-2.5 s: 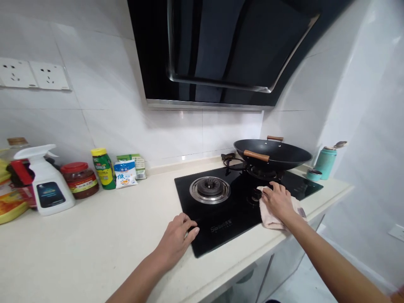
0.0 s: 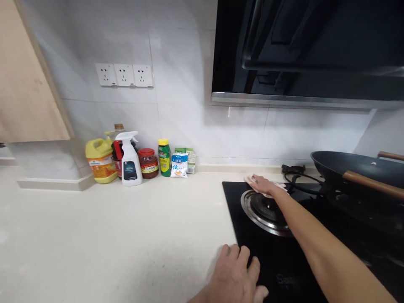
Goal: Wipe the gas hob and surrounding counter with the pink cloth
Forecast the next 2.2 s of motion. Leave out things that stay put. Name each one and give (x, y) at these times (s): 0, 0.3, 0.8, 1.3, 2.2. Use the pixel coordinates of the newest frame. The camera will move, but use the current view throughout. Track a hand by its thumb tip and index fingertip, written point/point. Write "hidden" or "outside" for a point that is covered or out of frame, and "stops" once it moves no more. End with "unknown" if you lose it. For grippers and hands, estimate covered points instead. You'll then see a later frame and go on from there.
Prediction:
pink cloth: (248, 197) (236, 187) (260, 253) (323, 248) (247, 222)
left hand: (266, 289)/(256, 265) (249, 258)/(254, 248) (226, 220)/(228, 209) (240, 234)/(243, 229) (252, 254)/(255, 250)

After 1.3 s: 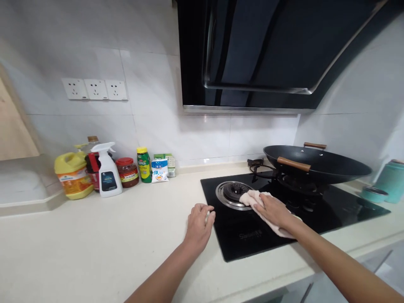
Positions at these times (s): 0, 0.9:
pink cloth: (270, 212) (220, 207)
left hand: (212, 212)/(215, 210) (221, 225)/(224, 223)
right hand: (255, 203)/(258, 200) (209, 200)/(212, 195)

